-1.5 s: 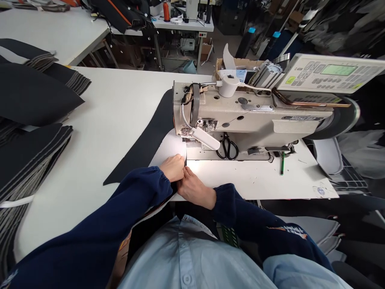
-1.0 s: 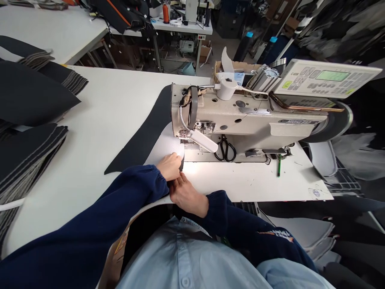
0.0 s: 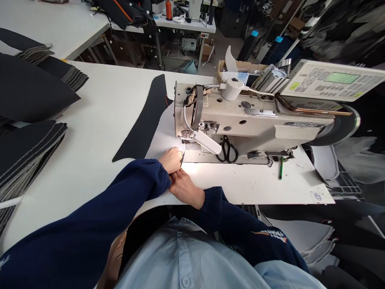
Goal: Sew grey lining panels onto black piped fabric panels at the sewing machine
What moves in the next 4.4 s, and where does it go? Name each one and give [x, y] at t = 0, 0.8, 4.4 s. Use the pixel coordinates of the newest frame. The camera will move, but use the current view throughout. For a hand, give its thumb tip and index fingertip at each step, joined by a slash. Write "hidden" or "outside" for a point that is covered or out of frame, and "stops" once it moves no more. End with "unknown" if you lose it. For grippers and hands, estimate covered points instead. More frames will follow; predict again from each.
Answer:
black panel with orange piping: [144, 124] [142, 118] [126, 115]
grey lining panel: [164, 139] [163, 129] [156, 114]
left hand: [176, 160]/[179, 159] [177, 153]/[181, 152] [178, 150]/[181, 141]
right hand: [170, 180]/[168, 177] [168, 175]/[166, 171] [162, 172]/[162, 164]

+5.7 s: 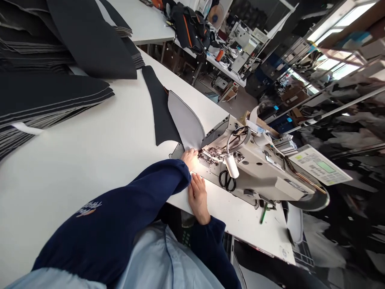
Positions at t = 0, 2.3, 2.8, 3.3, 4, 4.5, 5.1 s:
black panel with orange piping: hidden hidden hidden hidden [76, 174] [53, 183] [156, 134]
grey lining panel: [48, 92] [48, 92] [48, 92] [48, 92] [48, 92] [40, 93] [41, 77]
left hand: [196, 158]/[196, 160] [74, 156]/[84, 144] unknown

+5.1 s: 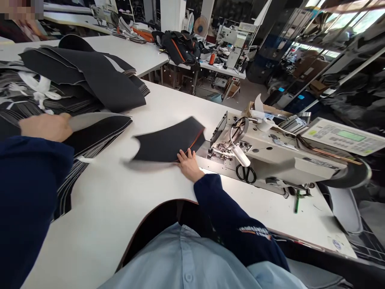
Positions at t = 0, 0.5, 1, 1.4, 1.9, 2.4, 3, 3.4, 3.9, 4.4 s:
black panel with orange piping: [168, 144] [142, 175] [167, 157] [179, 156] [182, 155] [184, 155] [185, 159] [187, 156] [187, 150] [190, 142]
grey lining panel: [87, 124] [134, 160] [176, 192] [177, 194] [179, 193] [185, 190] [187, 181] [193, 172] [200, 162] [200, 156]
right hand: [175, 170]/[173, 162] [169, 188]/[161, 180] [183, 193]/[182, 193] [187, 194]/[187, 193] [188, 195]/[189, 193] [197, 190]/[196, 191] [195, 209]/[190, 197] [195, 206]/[193, 196] [199, 194]/[197, 192] [196, 193]/[195, 188]

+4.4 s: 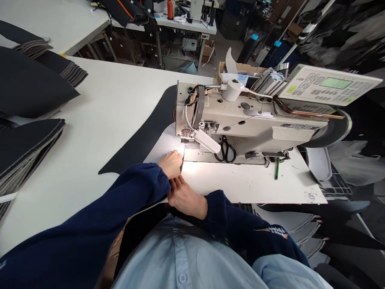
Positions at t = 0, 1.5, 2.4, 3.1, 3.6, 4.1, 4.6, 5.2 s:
black panel with orange piping: [144, 136] [141, 121] [137, 118] [133, 120] [131, 121] [128, 121] stops
grey lining panel: [165, 149] [164, 131] [162, 124] [158, 122] [157, 123] [155, 120] stops
left hand: [175, 166]/[178, 162] [178, 155]/[180, 155] [178, 154]/[177, 156] [174, 156]/[178, 153] [171, 160]/[175, 159] [174, 156]/[180, 153] [176, 158]/[180, 154] [175, 157]/[182, 150]
right hand: [170, 192]/[169, 186] [162, 184]/[161, 178] [170, 171]/[169, 170] [169, 171]/[171, 161] [175, 166]/[173, 158] [176, 160]/[176, 155] [187, 157]/[186, 159] [181, 155]/[179, 157]

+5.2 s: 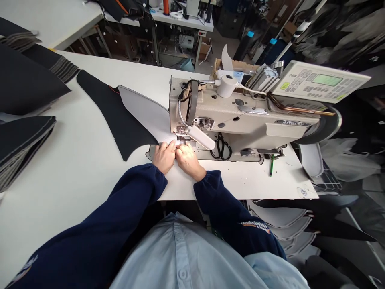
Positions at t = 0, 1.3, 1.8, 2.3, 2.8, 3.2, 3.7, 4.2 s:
black panel with orange piping: [119, 118] [116, 116] [113, 118] [95, 142] [95, 146] [99, 145] [95, 149] [83, 152]
grey lining panel: [149, 115] [150, 113] [147, 116] [136, 145] [135, 147] [137, 146] [137, 149] [131, 154]
left hand: [171, 154]/[178, 147] [174, 146]/[178, 144] [169, 147]/[174, 145] [150, 177]/[154, 171] [152, 190]/[158, 188] [155, 191]/[159, 187] [153, 181]/[155, 183] [145, 183]/[147, 184]
right hand: [177, 153]/[175, 155] [183, 158]/[179, 159] [186, 161]/[182, 162] [160, 170]/[162, 173] [166, 182]/[159, 180] [166, 183]/[159, 182] [174, 176]/[169, 172] [219, 150]/[219, 144]

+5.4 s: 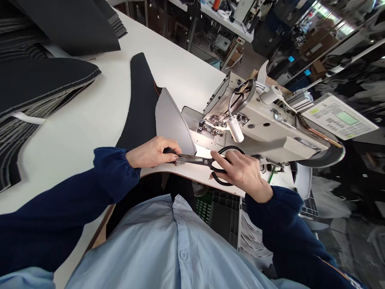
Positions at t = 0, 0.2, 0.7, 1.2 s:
black scissors: [214, 164] [213, 163] [215, 166] [225, 158]
right hand: [212, 171]/[212, 154] [213, 171]/[212, 155] [215, 176]/[215, 158] [224, 164]/[227, 155]

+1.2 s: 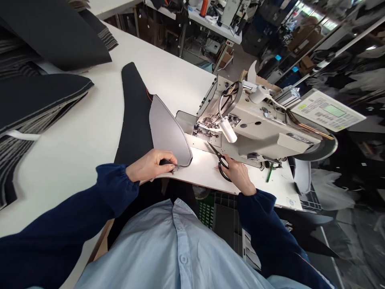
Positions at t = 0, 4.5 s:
black scissors: [221, 159] [230, 149]
left hand: [176, 167]/[175, 169] [119, 135]/[128, 125]
right hand: [222, 165]/[224, 156] [154, 176]/[145, 164]

